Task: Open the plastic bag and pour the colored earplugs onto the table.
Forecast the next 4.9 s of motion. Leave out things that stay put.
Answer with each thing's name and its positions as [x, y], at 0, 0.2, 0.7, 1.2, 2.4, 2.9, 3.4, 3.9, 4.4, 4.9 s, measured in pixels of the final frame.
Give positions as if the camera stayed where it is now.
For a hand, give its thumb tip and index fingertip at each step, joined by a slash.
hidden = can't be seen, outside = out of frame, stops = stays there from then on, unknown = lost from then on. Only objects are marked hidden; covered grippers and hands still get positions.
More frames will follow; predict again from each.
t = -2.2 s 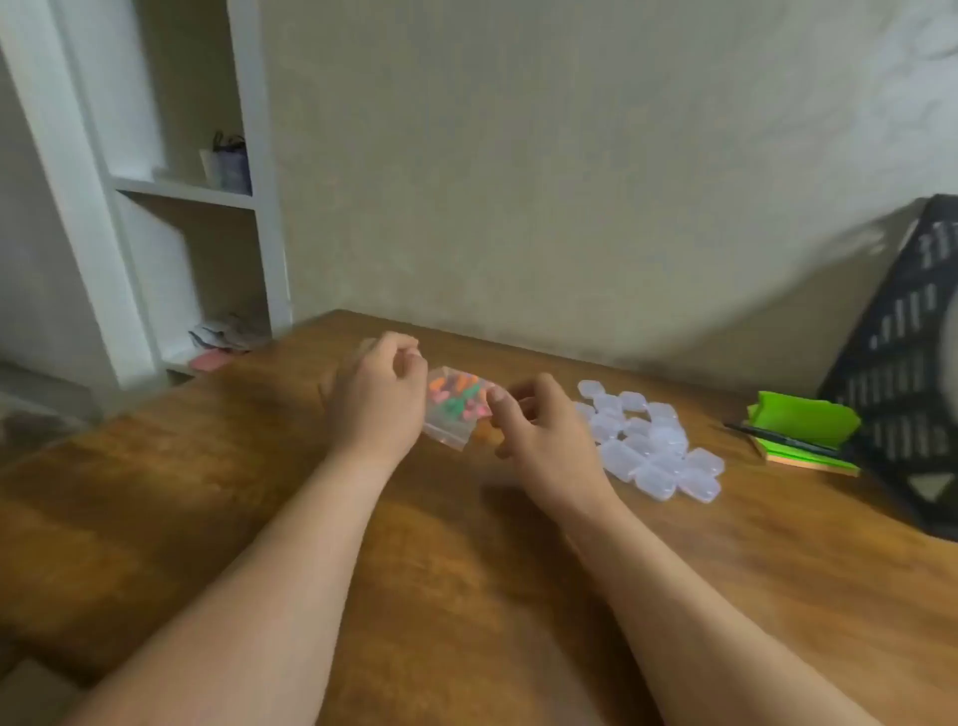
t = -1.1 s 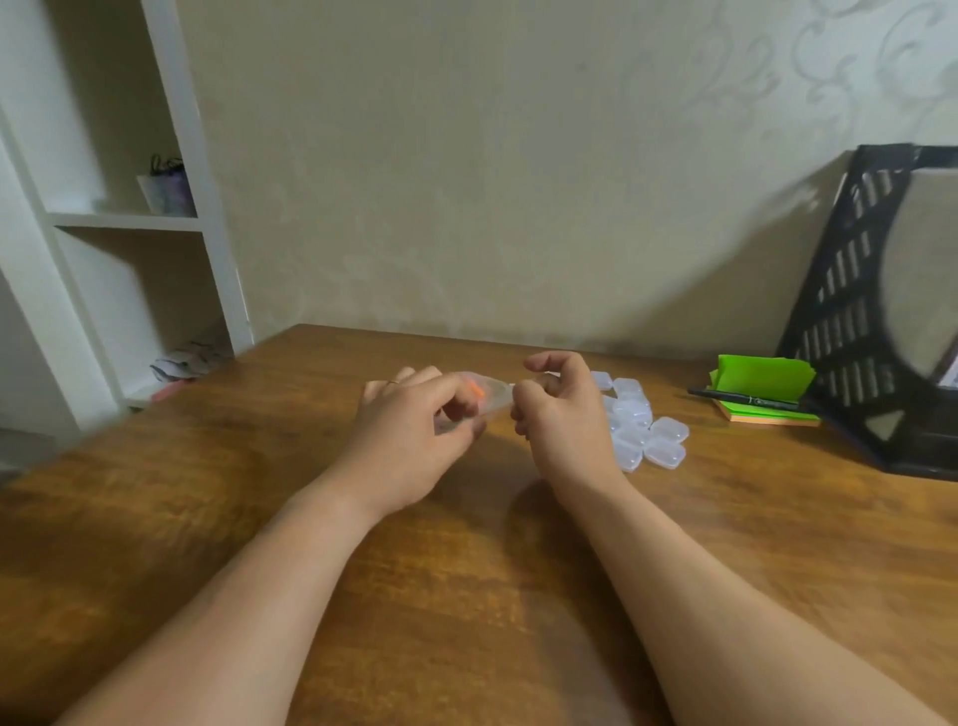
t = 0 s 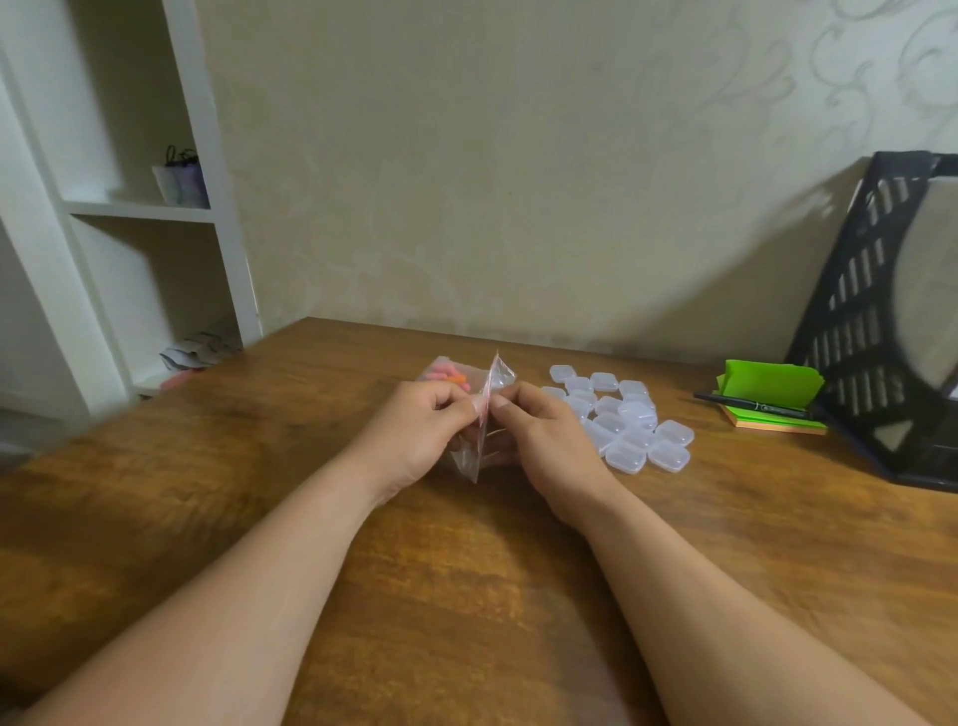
clear plastic zip bag: [472, 407] [472, 407] [481, 412] [487, 411] [489, 414] [484, 398] [447, 367] [405, 353] [435, 386] [459, 381]
bunch of colored earplugs: [449, 377] [447, 376] [462, 381] [477, 387] [465, 428] [454, 409] [412, 382] [367, 359] [396, 371] [464, 431]
left hand: [481, 399]/[484, 429] [482, 408]/[481, 430] [493, 403]/[475, 428] [479, 407]/[479, 427] [445, 385]/[432, 415] [432, 361]/[449, 380] [390, 337]/[424, 358] [334, 305]/[388, 324] [428, 306]/[405, 291] [499, 328]/[438, 274]
right hand: [497, 399]/[481, 416] [498, 400]/[480, 416] [494, 394]/[478, 423] [490, 398]/[474, 426] [515, 373]/[526, 418] [516, 330]/[499, 374] [485, 282]/[473, 324] [469, 262]/[438, 291] [499, 395]/[487, 393] [511, 387]/[478, 411]

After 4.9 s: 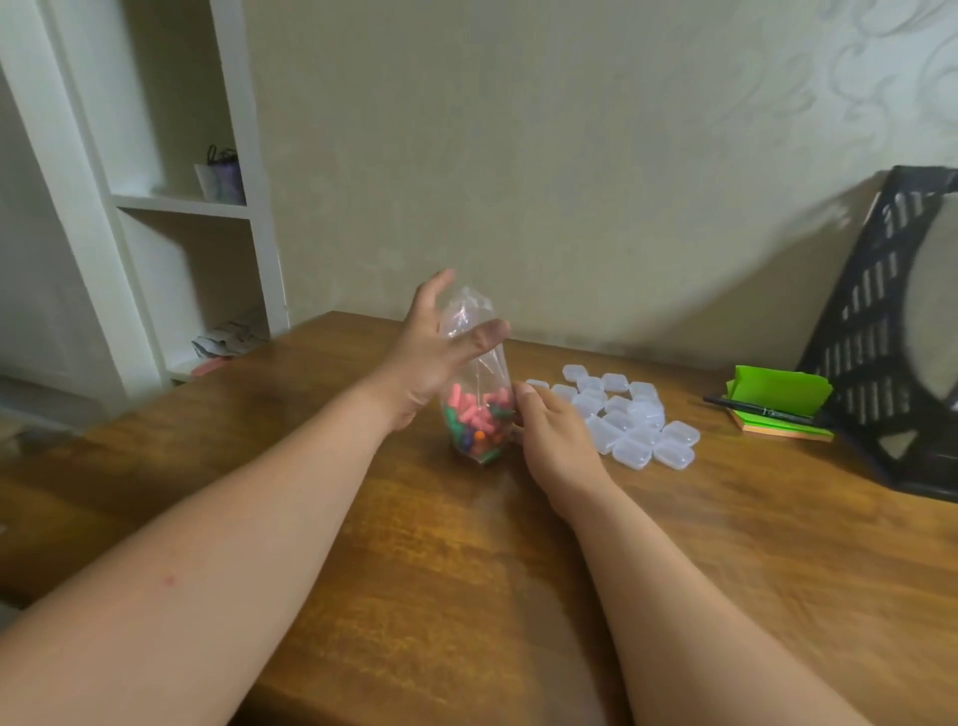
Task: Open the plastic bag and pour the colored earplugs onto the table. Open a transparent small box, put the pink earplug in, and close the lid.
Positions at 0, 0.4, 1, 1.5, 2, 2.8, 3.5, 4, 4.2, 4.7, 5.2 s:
clear plastic zip bag: [476, 374] [475, 355] [488, 351] [490, 342] [494, 337] [515, 328] [519, 330] [442, 309] [399, 335] [391, 352] [390, 355]
bunch of colored earplugs: [479, 421] [477, 424] [485, 437] stops
left hand: [515, 326]/[460, 275] [491, 326]/[480, 316] [510, 357]/[500, 342] [501, 346]/[502, 344] [496, 343]/[504, 334] [487, 335]/[502, 346] [488, 331]/[495, 339] [451, 334]/[439, 328] [395, 352]/[402, 358] [379, 354]/[360, 355] [508, 350]/[521, 349]
right hand: [525, 383]/[493, 405] [523, 377]/[490, 390] [528, 382]/[504, 382] [540, 371]/[513, 358] [546, 360]/[520, 347] [565, 359]/[539, 339] [570, 358]/[544, 335] [556, 340]/[539, 318] [580, 354]/[558, 350] [574, 361]/[545, 368] [662, 377]/[650, 383]

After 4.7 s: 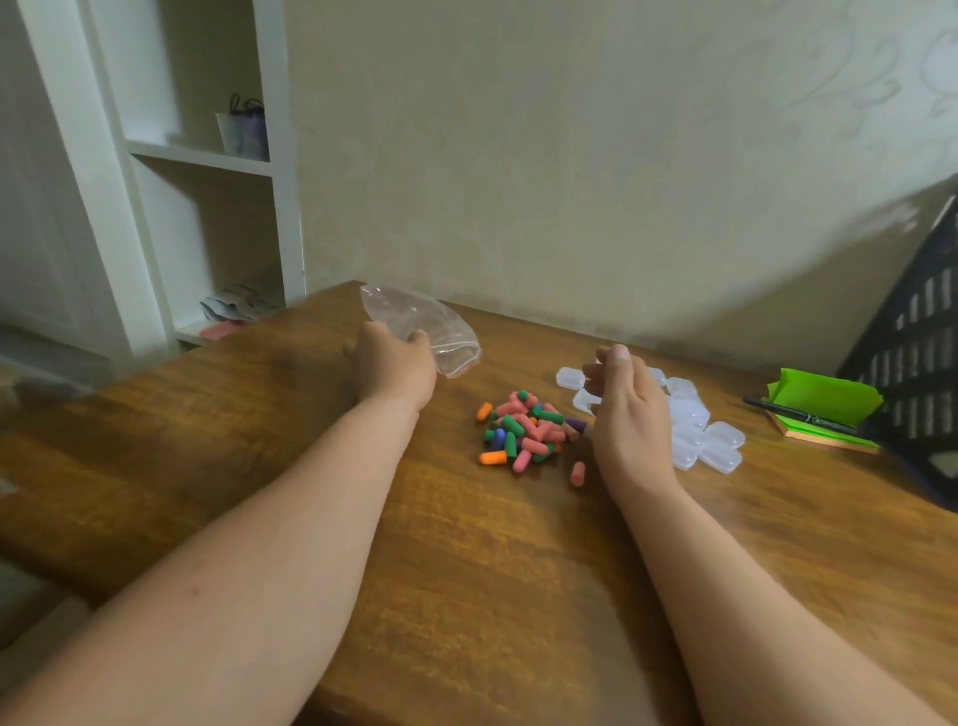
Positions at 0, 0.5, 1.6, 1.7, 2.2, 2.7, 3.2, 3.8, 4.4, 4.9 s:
small transparent box: hidden hidden [690, 424] [684, 426] [682, 432] [678, 447] [664, 445] [666, 448] [672, 449] [687, 476]
left hand: [414, 329]/[391, 328] [562, 334]/[575, 334] [704, 437]/[700, 402] [695, 443]/[702, 402] [709, 452]/[684, 414] [697, 465]/[687, 434] [695, 471]/[680, 440] [688, 473]/[678, 444] [695, 479]/[687, 451] [672, 470]/[681, 453]
right hand: [629, 350]/[593, 356] [722, 374]/[708, 380] [703, 407]/[671, 430] [700, 414]/[677, 422] [695, 440]/[693, 424] [696, 449]/[694, 443] [692, 463]/[685, 451] [690, 465]/[685, 459] [694, 472]/[683, 462] [704, 477]/[692, 467]

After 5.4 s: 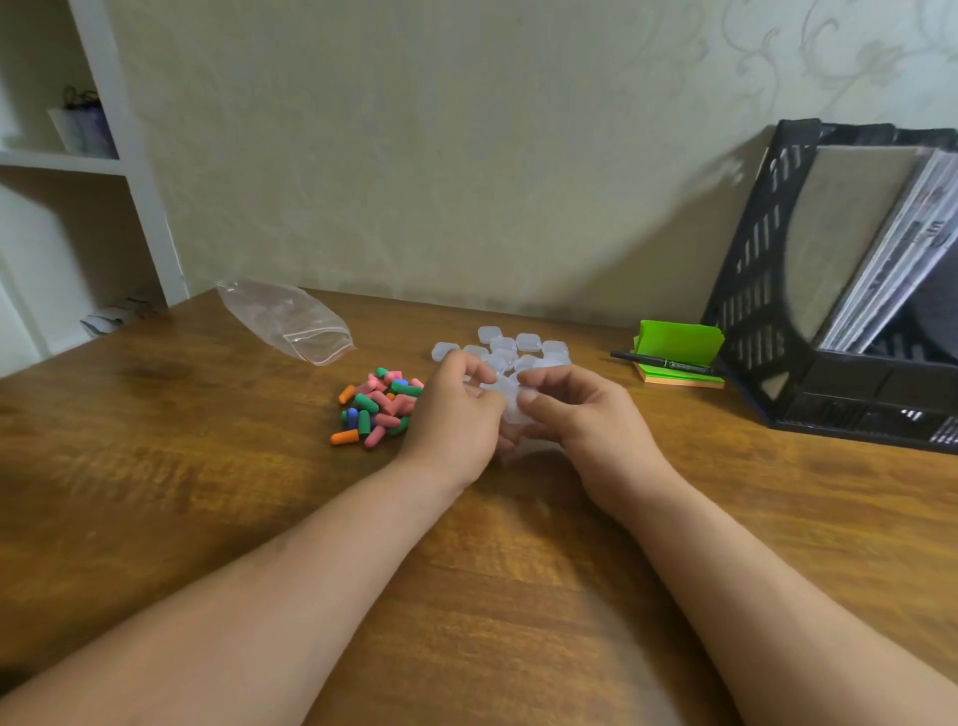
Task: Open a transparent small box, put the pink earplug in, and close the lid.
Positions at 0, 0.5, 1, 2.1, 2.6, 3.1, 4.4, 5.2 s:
small transparent box: [509, 401] [524, 396] [512, 399] [403, 366] [271, 434] [249, 433] [320, 425] [323, 424]
pink foam earplug: hidden hidden hidden hidden hidden [255, 449] [317, 436] [327, 436]
left hand: [489, 389]/[498, 373] [543, 396]/[530, 384] [537, 409]/[534, 402] [428, 337]/[462, 361] [307, 399]/[351, 407] [306, 396]/[351, 396] [363, 394]/[388, 388] [340, 377]/[416, 383]
right hand: [523, 400]/[523, 387] [545, 381]/[532, 379] [536, 388]/[524, 395] [458, 301]/[449, 320] [419, 426]/[430, 430] [313, 427]/[326, 427] [364, 429]/[355, 429] [351, 462]/[361, 347]

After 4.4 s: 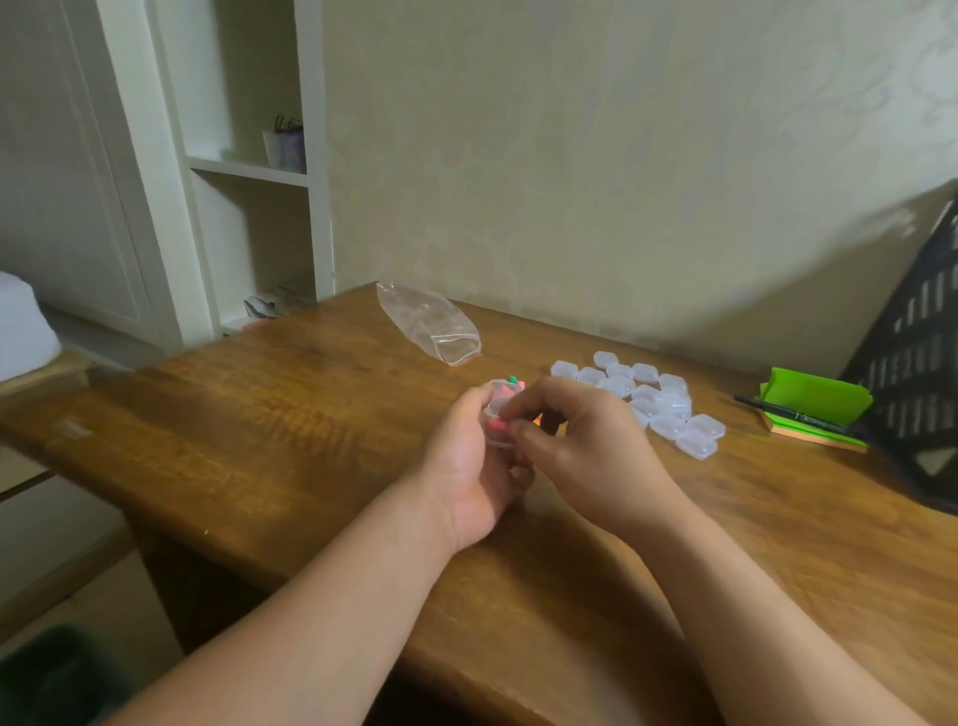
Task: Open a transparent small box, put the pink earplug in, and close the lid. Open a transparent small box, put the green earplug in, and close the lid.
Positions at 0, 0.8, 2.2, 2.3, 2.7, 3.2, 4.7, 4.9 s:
small transparent box: [500, 416] [509, 417] [582, 415] [627, 417] [765, 441] hidden [727, 440] [727, 440]
pink foam earplug: [497, 425] [507, 428] [582, 417] [627, 418] [765, 440] hidden [728, 439] [728, 439]
left hand: [510, 397]/[531, 395] [494, 379]/[558, 395] [560, 388]/[587, 397] [601, 384]/[612, 387] [629, 380]/[644, 381] [613, 374]/[623, 362] [529, 360]/[528, 366] [532, 370]/[531, 368]
right hand: [512, 427]/[506, 426] [500, 455]/[517, 355] [574, 411]/[575, 406] [618, 412]/[624, 409] [747, 432]/[759, 429] [711, 414]/[723, 384] [544, 361]/[535, 349] [550, 358]/[544, 351]

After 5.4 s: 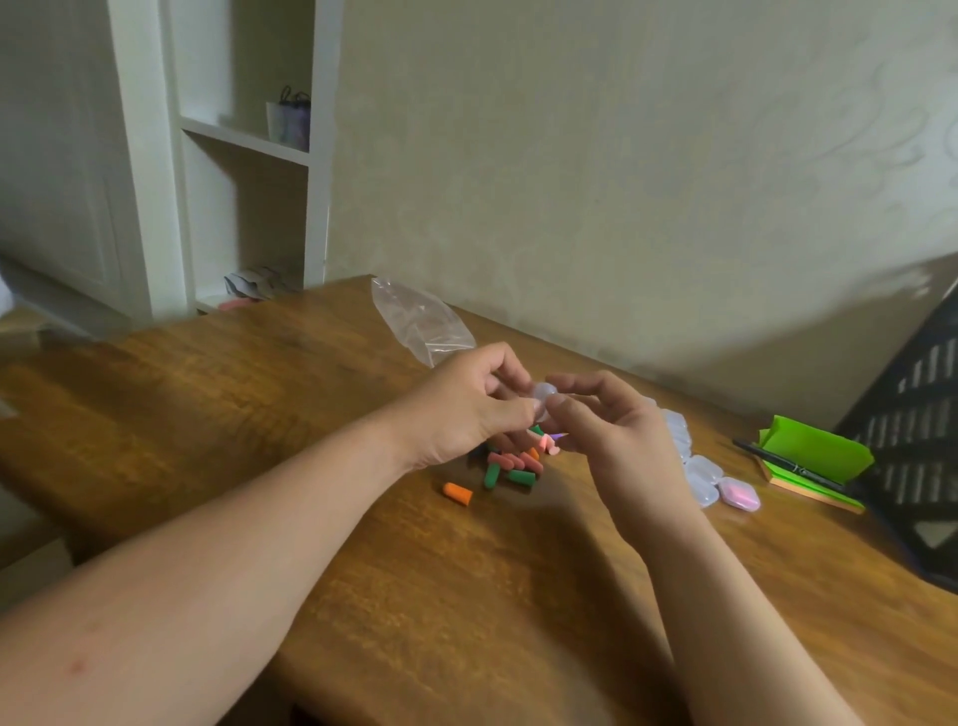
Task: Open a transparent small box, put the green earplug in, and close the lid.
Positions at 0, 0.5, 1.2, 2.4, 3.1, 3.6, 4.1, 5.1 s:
small transparent box: [542, 398] [539, 410] [532, 405] [486, 391] [481, 391] [422, 372] [451, 376] [493, 390]
green foam earplug: [521, 477] [521, 477] [521, 477] [520, 382] [479, 400] [420, 381] [449, 386] [485, 400]
green foam earplug: [491, 475] [491, 475] [491, 475] [491, 475] [491, 475] [508, 447] [526, 419] [486, 411]
left hand: [538, 411]/[526, 395] [532, 429]/[523, 406] [526, 429]/[550, 428] [490, 373]/[514, 387] [483, 369]/[520, 386] [426, 359]/[459, 361] [454, 369]/[487, 373] [491, 378]/[527, 391]
right hand: [555, 397]/[550, 388] [541, 410]/[540, 402] [564, 385]/[549, 373] [532, 393]/[533, 388] [534, 373]/[523, 375] [482, 468]/[472, 466] [534, 427]/[540, 412] [505, 407]/[490, 398]

